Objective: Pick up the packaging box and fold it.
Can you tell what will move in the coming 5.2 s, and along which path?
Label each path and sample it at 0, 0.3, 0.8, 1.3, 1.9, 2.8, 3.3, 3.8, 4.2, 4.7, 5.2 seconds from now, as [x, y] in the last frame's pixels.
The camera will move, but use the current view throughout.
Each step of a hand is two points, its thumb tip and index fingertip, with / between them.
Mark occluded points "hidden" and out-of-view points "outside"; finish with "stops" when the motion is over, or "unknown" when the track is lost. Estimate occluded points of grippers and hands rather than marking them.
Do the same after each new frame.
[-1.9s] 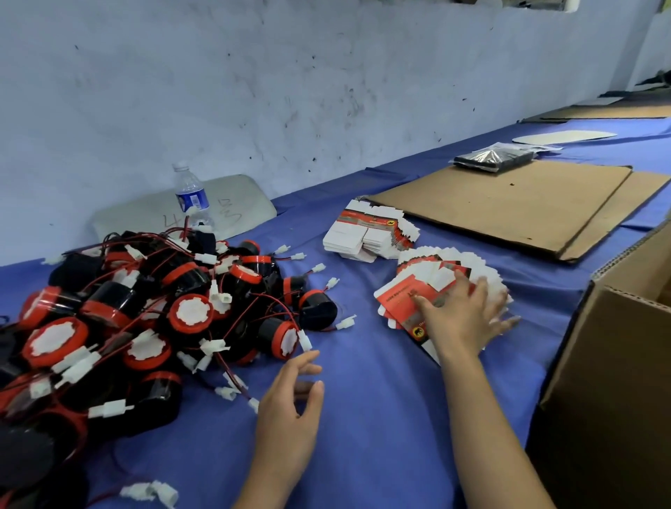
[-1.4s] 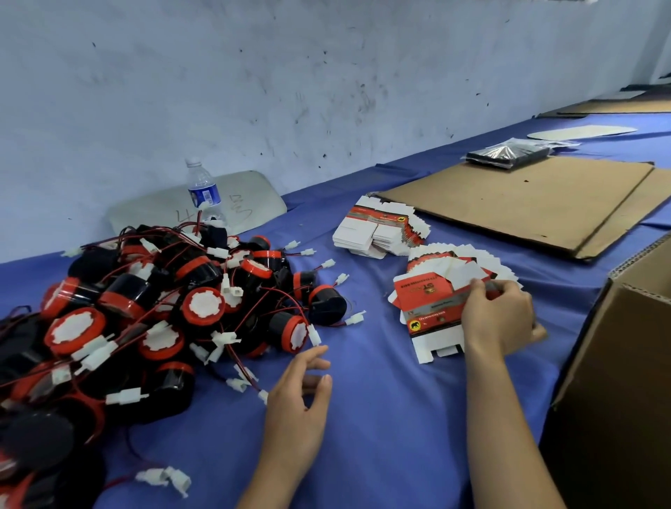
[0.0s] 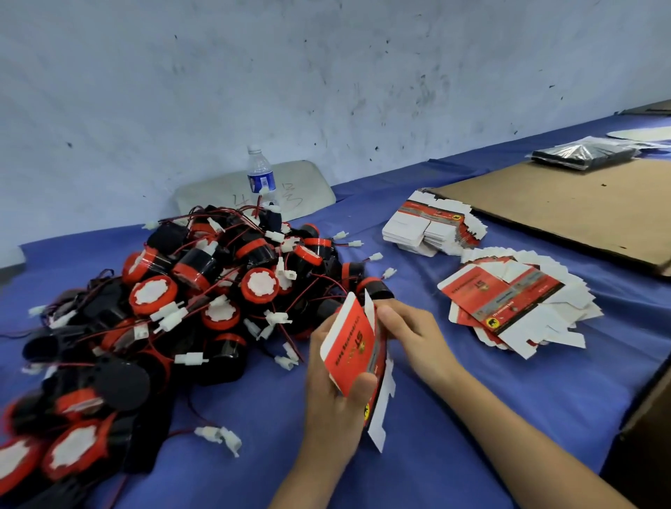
red and white packaging box: [360, 359] [347, 355] [364, 314] [367, 328] [369, 341] [377, 361] [385, 363] [376, 347] [358, 331] [378, 350] [374, 351]
left hand: [386, 375]/[356, 325] [349, 353]/[289, 307] [308, 344]/[294, 297] [381, 360]/[330, 310] [377, 353]/[328, 297] [381, 362]/[364, 338] [378, 355]/[342, 296] [363, 344]/[361, 331] [377, 344]/[353, 306] [404, 369]/[357, 297] [399, 368]/[356, 299]
right hand: [378, 305]/[361, 316] [364, 364]/[357, 391] [394, 312]/[367, 302] [406, 279]/[361, 290] [387, 312]/[368, 288] [383, 318]/[362, 311] [379, 334]/[352, 319] [393, 294]/[356, 313] [373, 308]/[348, 296] [366, 340]/[355, 308] [377, 344]/[354, 300]

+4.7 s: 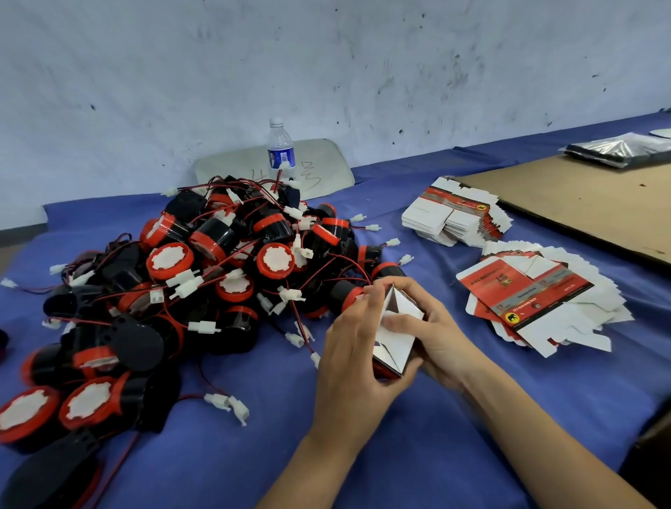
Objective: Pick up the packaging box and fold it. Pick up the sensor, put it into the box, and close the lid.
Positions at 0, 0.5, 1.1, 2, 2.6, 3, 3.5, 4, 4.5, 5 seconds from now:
red and white packaging box: [394, 334] [390, 335] [368, 318] [388, 309] [385, 319] [388, 323] [392, 328] [383, 328] [383, 328] [390, 329]
red and black wired sensor: hidden hidden hidden [284, 329] [335, 321] [352, 312] [373, 301] [470, 271] [399, 329] [346, 315]
left hand: [418, 356]/[377, 278] [414, 355]/[376, 280] [393, 333]/[345, 276] [306, 319]/[294, 327] [360, 322]/[370, 310] unknown
right hand: [381, 323]/[372, 291] [392, 329]/[371, 282] [385, 298]/[395, 278] [378, 342]/[352, 305] [361, 327]/[364, 275] unknown

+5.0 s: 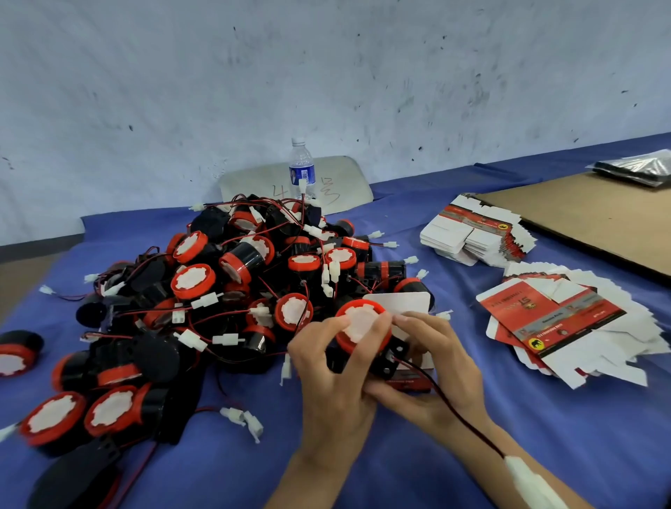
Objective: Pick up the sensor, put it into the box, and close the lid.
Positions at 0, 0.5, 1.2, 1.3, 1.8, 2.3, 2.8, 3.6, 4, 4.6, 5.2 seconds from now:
red and white packaging box: [407, 352] [394, 368] [418, 367] [421, 368] [389, 337] [389, 333] [397, 340] [394, 342] [400, 341] stops
red and black wired sensor: [362, 336] [376, 324] [402, 335] [409, 331] [395, 335] [387, 349] [387, 351] [393, 353] stops
left hand: [374, 347]/[382, 314] [387, 349]/[351, 287] [406, 350]/[383, 306] [418, 354]/[394, 306] [413, 374]/[366, 300] [394, 361]/[407, 334] [404, 361]/[402, 348] [404, 365]/[403, 344] [410, 365]/[391, 307] [399, 364]/[400, 322] [404, 365]/[407, 324]
right hand: [363, 373]/[397, 308] [395, 340]/[399, 314] [377, 360]/[410, 303] [393, 350]/[420, 303] [385, 342]/[392, 322] [403, 329]/[410, 317] [437, 305]/[432, 294] [408, 336]/[423, 336] [408, 333]/[410, 339] [421, 322]/[420, 270] [422, 345]/[421, 282]

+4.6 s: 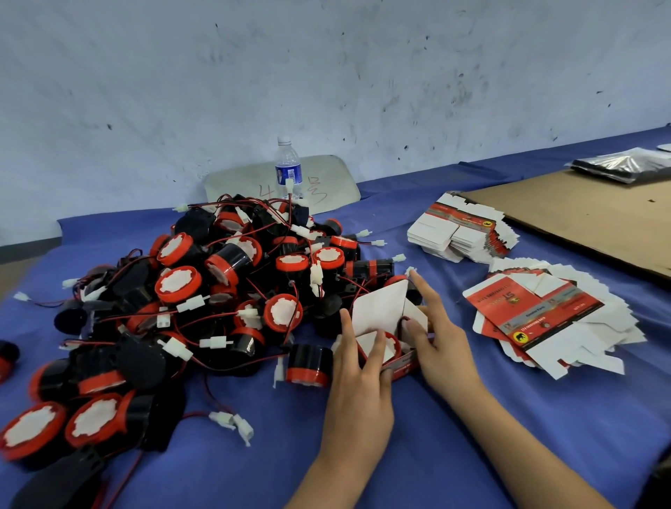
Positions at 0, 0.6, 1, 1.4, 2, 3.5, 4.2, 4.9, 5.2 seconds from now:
red and white packaging box: [388, 338] [391, 341] [383, 337] [378, 338] [376, 333] [386, 357] stops
left hand: [389, 362]/[389, 320] [394, 362]/[396, 322] [386, 363]/[390, 330] [373, 363]/[379, 339] [389, 373]/[391, 337] [383, 356]/[384, 338] [374, 351]/[376, 338] [382, 365]/[377, 367] [395, 382]/[389, 345]
right hand: [410, 319]/[408, 268] [412, 342]/[409, 279] [401, 314]/[410, 318] [398, 313]/[400, 329] [396, 313]/[400, 330] [381, 348]/[386, 345] [383, 360]/[382, 353] [403, 361]/[385, 347] [408, 375]/[387, 343]

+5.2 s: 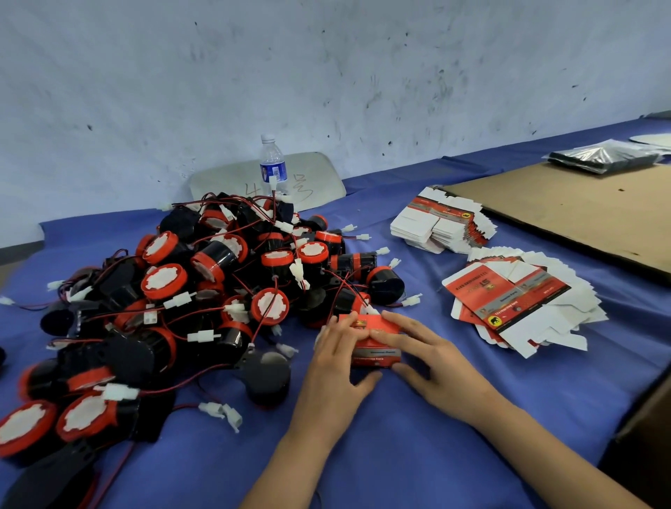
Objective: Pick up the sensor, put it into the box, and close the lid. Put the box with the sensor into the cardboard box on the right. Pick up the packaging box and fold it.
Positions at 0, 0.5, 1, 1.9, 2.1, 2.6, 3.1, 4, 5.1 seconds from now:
red and white packaging box: [371, 340] [396, 360] [395, 358] [639, 193] outside hidden hidden hidden hidden
red and white packaging box: [513, 302] [513, 302] [513, 302] [513, 302] [513, 302] [513, 302] [497, 296] [383, 251] [380, 312]
left hand: [380, 367]/[373, 331] [415, 383]/[384, 351] [414, 383]/[391, 348] [397, 366]/[377, 319] [395, 357]/[386, 326] [382, 363]/[387, 331] [385, 365]/[393, 337] [382, 339]/[303, 285] [375, 354]/[332, 288]
right hand: [392, 360]/[371, 330] [395, 355]/[400, 331] [400, 339]/[398, 322] outside outside [467, 311]/[516, 256] [488, 352]/[504, 318] [420, 232]/[411, 197] [369, 320]/[377, 274]

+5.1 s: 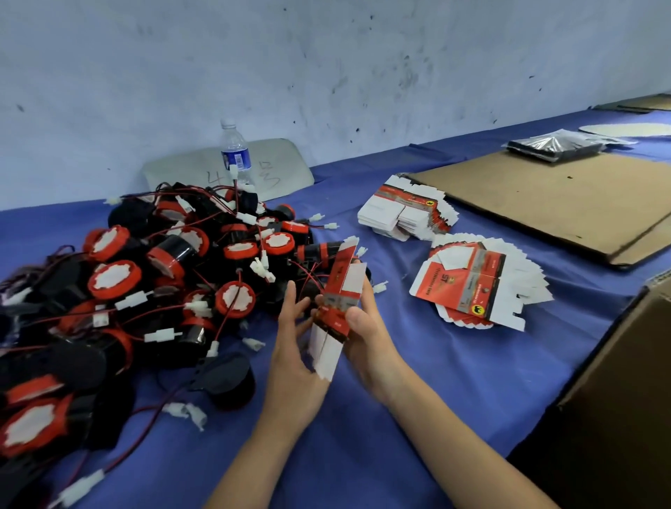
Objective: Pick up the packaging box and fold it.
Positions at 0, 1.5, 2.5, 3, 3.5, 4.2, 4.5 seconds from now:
red and white packaging box: [339, 304] [305, 331] [310, 334] [317, 338] [316, 340] [324, 354] [311, 380]
left hand: [338, 344]/[294, 282] [247, 307]/[299, 299] [306, 319]/[304, 295] [318, 331]/[319, 302] [322, 323]/[300, 278] [315, 324]/[321, 315] [290, 315]/[308, 335]
right hand: [328, 312]/[340, 265] [358, 295]/[342, 270] [348, 307]/[342, 292] [363, 311]/[359, 277] [366, 298]/[340, 301] [354, 307]/[337, 310] [327, 324]/[312, 286]

